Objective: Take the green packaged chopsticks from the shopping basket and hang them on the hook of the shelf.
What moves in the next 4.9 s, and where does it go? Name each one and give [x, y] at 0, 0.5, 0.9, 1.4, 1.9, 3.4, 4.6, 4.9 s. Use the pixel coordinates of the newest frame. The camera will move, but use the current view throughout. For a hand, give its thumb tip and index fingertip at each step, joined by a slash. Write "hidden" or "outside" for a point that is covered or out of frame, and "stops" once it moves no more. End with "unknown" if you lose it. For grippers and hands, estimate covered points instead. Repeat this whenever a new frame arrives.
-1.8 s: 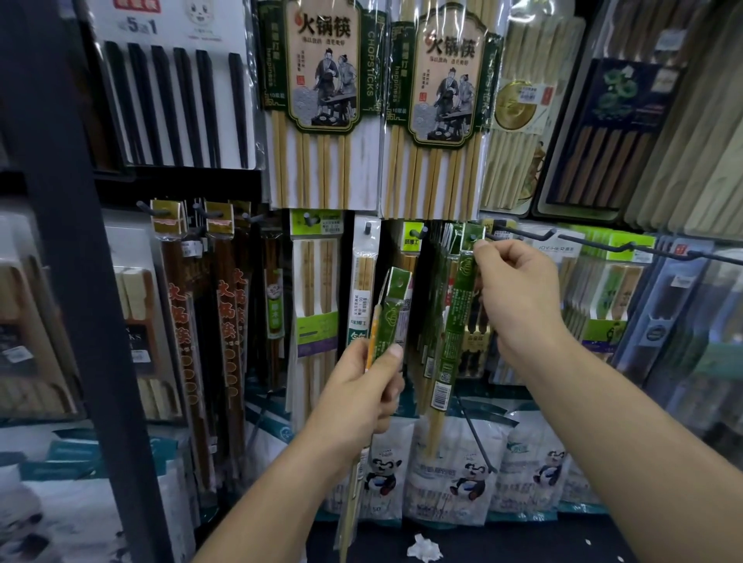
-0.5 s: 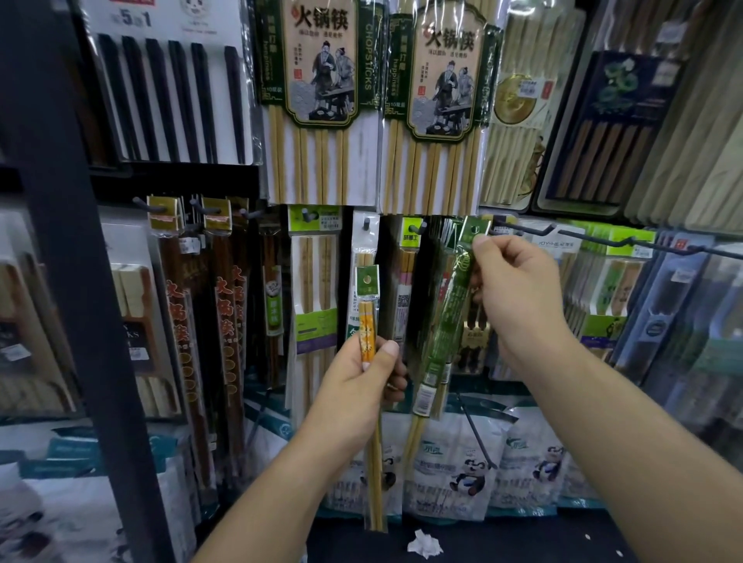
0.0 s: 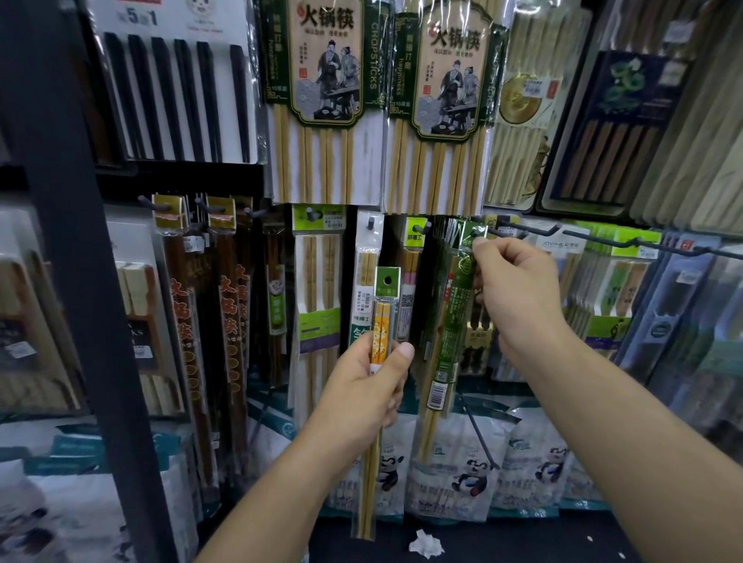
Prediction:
green chopstick pack: [446, 348] [456, 331] hidden hidden hidden hidden hidden hidden
green chopstick pack with orange pattern: [375, 400] [389, 395] [439, 365] [454, 344] [454, 345] [435, 346] [446, 314] [446, 314]
left hand: [408, 346]/[403, 358] [397, 353]/[409, 360] [452, 327]/[460, 328] [460, 318]/[467, 316] [459, 319]/[463, 317] [442, 251]/[437, 239] [358, 511]/[365, 510] outside
right hand: [480, 239]/[473, 266] [482, 251]/[479, 268] [477, 259]/[467, 278] [479, 237]/[471, 261] [473, 240]/[467, 262] [456, 259]/[436, 244] [429, 535]/[426, 550] outside

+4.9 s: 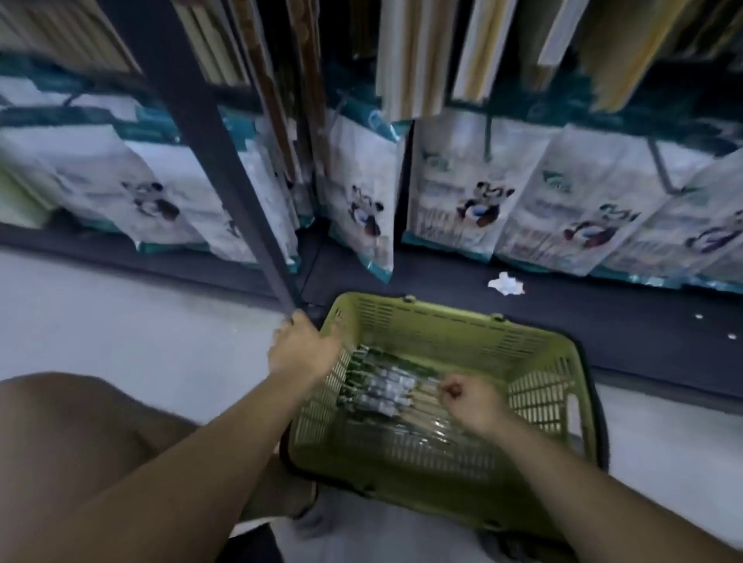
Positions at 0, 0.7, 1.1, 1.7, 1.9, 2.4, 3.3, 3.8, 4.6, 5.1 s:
bunch of green chopstick packs: [401, 400] [410, 399] [410, 403] [308, 345] [304, 363] [310, 358] [313, 352] [320, 351] [319, 349] [325, 359]
green chopstick pack with red label: hidden hidden hidden hidden hidden hidden [323, 337] [325, 335] [324, 336] [334, 348]
left hand: [336, 319]/[306, 320] [327, 341]/[317, 354] [328, 349]/[309, 331] [316, 317]/[323, 331] [319, 323]/[315, 336] [330, 327]/[324, 338] [332, 321]/[326, 326] [335, 321]/[330, 325] [334, 321]/[329, 327] [349, 323]/[342, 328]
right hand: [439, 395]/[434, 398] [401, 426]/[400, 410] [402, 404]/[399, 404] [361, 380]/[363, 383] [390, 423]/[393, 405] [402, 433]/[398, 429] [386, 383]/[385, 373] [411, 409]/[411, 386] [416, 417]/[414, 400] [390, 388]/[399, 378]

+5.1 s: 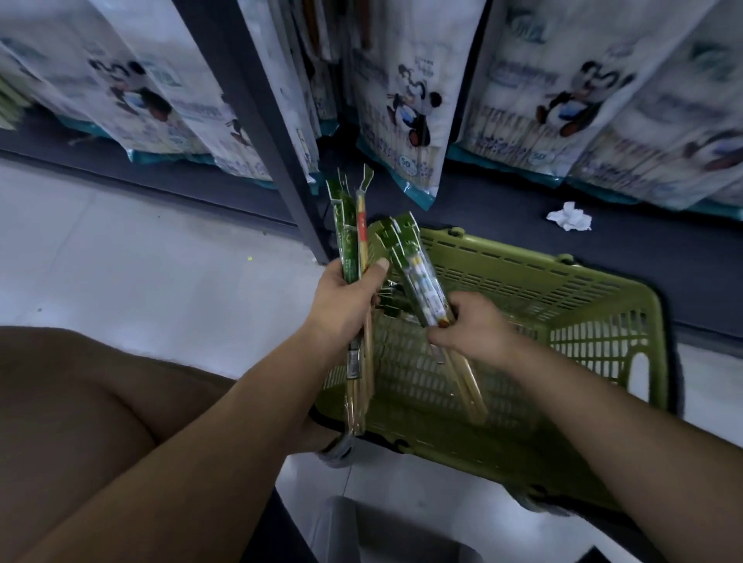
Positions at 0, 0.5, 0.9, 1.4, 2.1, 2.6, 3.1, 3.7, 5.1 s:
bunch of green chopstick packs: [354, 302] [462, 284] outside hidden hidden hidden hidden hidden hidden
green chopstick pack with blue pattern: hidden [507, 259] outside hidden hidden hidden hidden hidden hidden
green chopstick pack with red label: [365, 290] [425, 237] [574, 104] hidden hidden hidden hidden hidden hidden
left hand: [384, 262]/[375, 267] [530, 187]/[496, 203] unknown
right hand: [425, 336]/[436, 325] [476, 245]/[485, 233] unknown

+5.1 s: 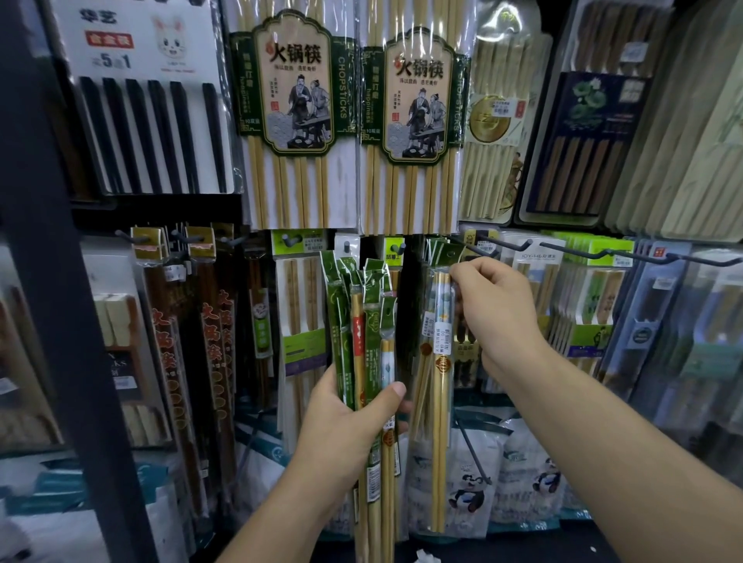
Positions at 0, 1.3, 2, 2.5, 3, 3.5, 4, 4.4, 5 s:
bunch of green chopstick packs: [367, 406] [371, 407] [367, 405] [368, 404] [379, 405] [405, 408] stops
green chopstick pack with blue pattern: [441, 377] [436, 349] hidden hidden hidden hidden hidden hidden hidden
green chopstick pack with blue pattern: [388, 427] [398, 430] [435, 370] [434, 357] [436, 347] stops
green chopstick pack: hidden hidden [392, 412] [392, 411] [407, 412] [448, 416] [489, 361] [493, 368] [486, 353]
green chopstick pack with orange pattern: hidden hidden [382, 399] [384, 398] [398, 402] [427, 408] stops
green chopstick pack with red label: [360, 406] [368, 411] [359, 411] [360, 410] [373, 411] [402, 417] [392, 415] stops
left hand: [398, 385]/[385, 371] [418, 392]/[396, 364] [400, 393]/[384, 372] [398, 390]/[383, 374] [418, 394]/[404, 372] [443, 405]/[440, 385] [429, 394]/[419, 386] [430, 395]/[422, 385] [436, 402]/[426, 380]
right hand: [455, 272]/[454, 290] [403, 319]/[402, 324] [461, 246]/[451, 252] [461, 250]/[453, 274] [440, 288]/[432, 295] [449, 302]/[440, 314] [500, 256]/[491, 267] [496, 262]/[491, 281] [468, 288]/[464, 297]

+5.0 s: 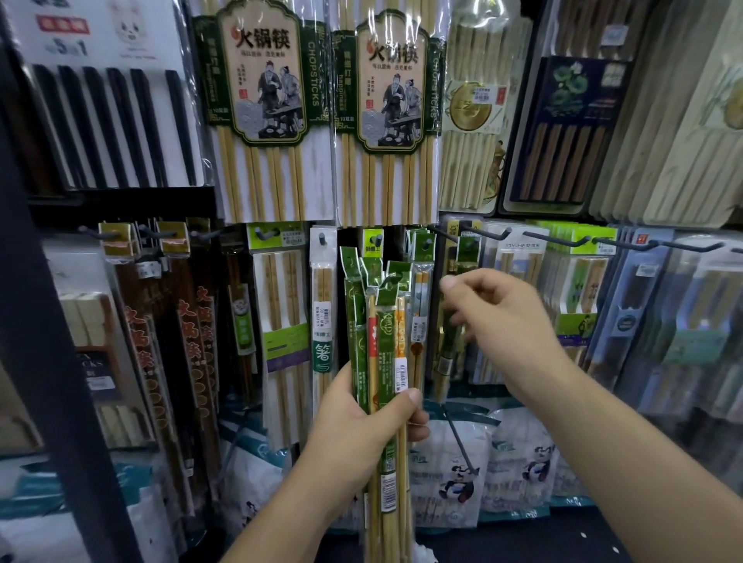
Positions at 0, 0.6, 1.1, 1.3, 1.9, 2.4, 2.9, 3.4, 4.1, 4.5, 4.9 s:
bunch of green chopstick packs: [378, 400] [383, 402] [377, 400] [377, 400] [379, 398] [370, 398] [370, 398] [372, 401] [361, 400] [373, 399] [372, 401]
green chopstick pack: hidden [423, 415] [479, 362] [479, 363] [450, 341] [450, 341] [450, 341] [450, 341] hidden hidden hidden
green chopstick pack with orange pattern: [402, 400] [406, 406] [397, 401] [396, 401] [402, 404] [433, 375] [466, 359] [448, 345] stops
green chopstick pack: hidden hidden hidden hidden hidden hidden hidden hidden [455, 387] [471, 372] [473, 374]
left hand: [415, 395]/[404, 373] [418, 394]/[411, 370] [406, 390]/[391, 369] [406, 390]/[392, 372] [421, 395]/[402, 371] [407, 386]/[397, 374] [419, 384]/[398, 378] [401, 367]/[398, 381] [385, 365]/[390, 378] [397, 370]/[402, 383] [401, 373]/[404, 382]
right hand: [446, 279]/[442, 288] [421, 306]/[415, 313] [480, 248]/[477, 264] [482, 248]/[481, 270] [459, 268]/[456, 283] [452, 263]/[446, 277] [476, 253]/[469, 269] [448, 267]/[453, 289] [460, 248]/[453, 263] [474, 248]/[465, 259] [477, 253]/[465, 279]

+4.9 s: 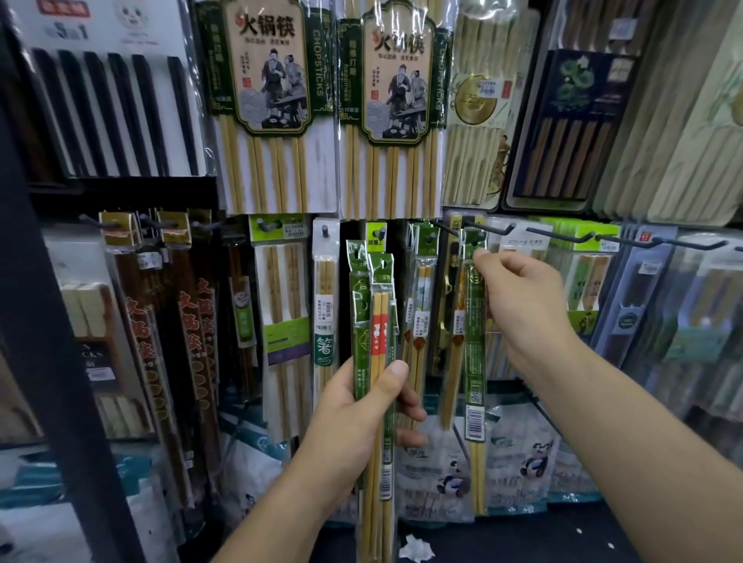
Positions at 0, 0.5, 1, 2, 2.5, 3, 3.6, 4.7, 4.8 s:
bunch of green chopstick packs: [374, 395] [377, 399] [369, 399] [367, 395] [370, 397] [361, 396] stops
green chopstick pack: [475, 369] [467, 328] hidden hidden hidden hidden hidden hidden hidden
green chopstick pack with red label: [376, 404] [383, 405] [388, 402] [467, 358] [456, 343] [456, 343] hidden hidden hidden
green chopstick pack: hidden hidden hidden [382, 412] [390, 414] [431, 372] [465, 351] [456, 344] [456, 344]
green chopstick pack with red label: hidden hidden hidden hidden hidden hidden [375, 422] [396, 412] [419, 379]
left hand: [404, 367]/[406, 376] [422, 377]/[411, 374] [393, 351]/[400, 373] [392, 362]/[392, 376] [399, 361]/[402, 363] [382, 358]/[387, 371] [382, 357]/[389, 368] [385, 354]/[393, 354] [379, 355]/[384, 368]
right hand: [481, 248]/[468, 274] [419, 289]/[418, 298] [402, 299]/[403, 311] [479, 248]/[468, 277] [446, 283]/[439, 294] [464, 264]/[452, 278] [486, 239]/[477, 261] [407, 304]/[405, 327] [442, 277]/[431, 298]

